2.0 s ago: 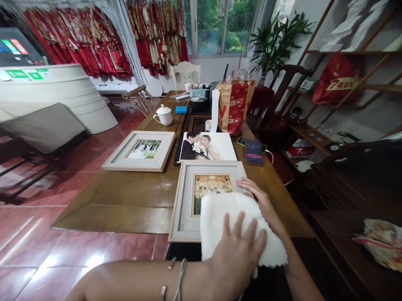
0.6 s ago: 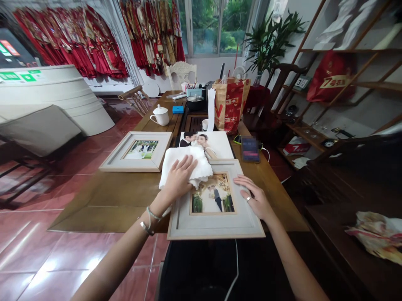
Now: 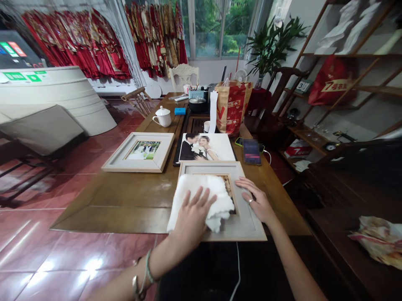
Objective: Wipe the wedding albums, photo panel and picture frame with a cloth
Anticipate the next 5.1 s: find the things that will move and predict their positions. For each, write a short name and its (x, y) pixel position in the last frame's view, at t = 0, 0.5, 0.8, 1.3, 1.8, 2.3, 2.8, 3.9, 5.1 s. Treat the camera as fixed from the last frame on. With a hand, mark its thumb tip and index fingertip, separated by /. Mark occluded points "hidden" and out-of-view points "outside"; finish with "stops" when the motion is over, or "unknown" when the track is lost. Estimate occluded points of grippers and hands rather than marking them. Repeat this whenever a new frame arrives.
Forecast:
white cloth: (200, 201) (194, 180) (197, 208) (194, 171) (195, 192) (194, 183) (192, 211) (201, 203) (201, 176)
left hand: (200, 219)/(217, 197) (192, 191)/(211, 177) (192, 221)/(212, 198) (194, 183)/(209, 165) (190, 208)/(212, 190) (190, 197)/(208, 181) (185, 233)/(210, 203) (194, 214)/(215, 195) (206, 193)/(216, 171)

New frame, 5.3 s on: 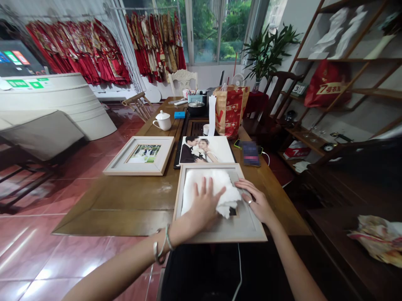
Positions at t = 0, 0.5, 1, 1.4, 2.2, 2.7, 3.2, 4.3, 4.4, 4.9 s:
white cloth: (209, 191) (235, 237) (212, 220) (191, 187) (200, 169) (217, 208) (196, 187) (196, 229) (197, 229) (193, 173)
left hand: (212, 212)/(224, 187) (236, 266)/(257, 240) (213, 245)/(231, 218) (188, 201)/(205, 181) (205, 185)/(218, 171) (220, 230)/(231, 202) (201, 205)/(208, 184) (194, 247)/(209, 214) (196, 255)/(213, 217) (194, 189)/(206, 168)

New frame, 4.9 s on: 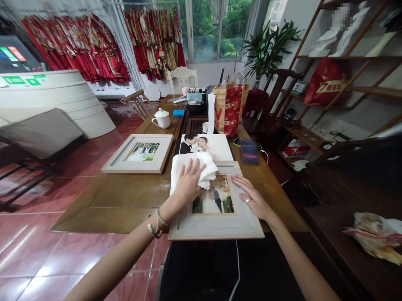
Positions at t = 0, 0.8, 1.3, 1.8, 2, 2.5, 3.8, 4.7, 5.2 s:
white cloth: (192, 171) (193, 188) (199, 194) (189, 195) (191, 170) (226, 237) (233, 238) (194, 177) (233, 225)
left hand: (193, 186)/(205, 166) (194, 206)/(206, 179) (196, 215)/(216, 192) (188, 214)/(204, 187) (194, 186)/(203, 164) (226, 265)/(245, 228) (229, 265)/(253, 233) (200, 194)/(209, 173) (245, 237)/(244, 213)

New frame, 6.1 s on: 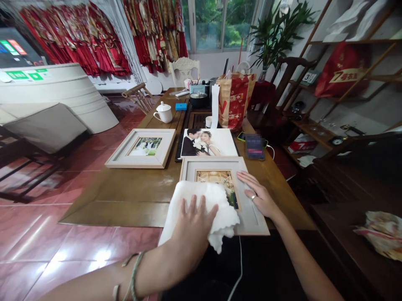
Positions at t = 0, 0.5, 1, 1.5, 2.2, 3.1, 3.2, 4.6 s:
white cloth: (199, 213) (200, 166) (205, 221) (197, 165) (202, 203) (235, 230) (228, 225) (205, 196)
left hand: (202, 230)/(216, 204) (205, 179)/(214, 161) (203, 244)/(223, 214) (197, 182)/(209, 161) (198, 225)/(218, 197) (235, 258)/(257, 231) (219, 245)/(245, 226) (204, 209)/(217, 192)

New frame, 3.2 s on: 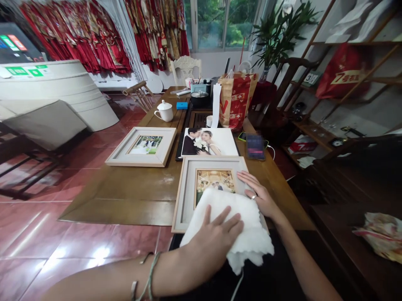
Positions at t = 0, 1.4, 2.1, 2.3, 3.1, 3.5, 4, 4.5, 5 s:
white cloth: (228, 224) (206, 195) (239, 166) (233, 164) (195, 187) (202, 174) (212, 208) (194, 168) (198, 213)
left hand: (219, 244)/(245, 225) (204, 208)/(217, 191) (239, 172)/(252, 166) (233, 171)/(245, 166) (192, 205)/(210, 185) (202, 192)/(213, 169) (217, 225)/(226, 201) (195, 181)/(206, 163) (197, 234)/(211, 206)
right hand: (245, 189)/(236, 176) (244, 189)/(236, 175) (244, 190)/(239, 189) (244, 189)/(237, 181) (245, 189)/(236, 177) stops

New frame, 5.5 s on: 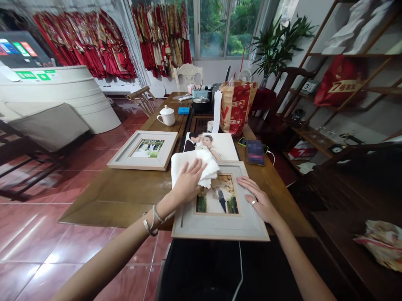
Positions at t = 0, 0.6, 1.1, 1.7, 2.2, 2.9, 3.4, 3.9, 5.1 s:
white cloth: (193, 169) (200, 203) (204, 188) (210, 174) (243, 241) (223, 168) (211, 164) (204, 225) (208, 213)
left hand: (194, 185)/(207, 165) (199, 229)/(216, 198) (209, 207)/(220, 186) (214, 190)/(224, 171) (251, 266)/(259, 228) (219, 177)/(235, 167) (209, 176)/(223, 168) (204, 239)/(219, 214) (205, 233)/(222, 203)

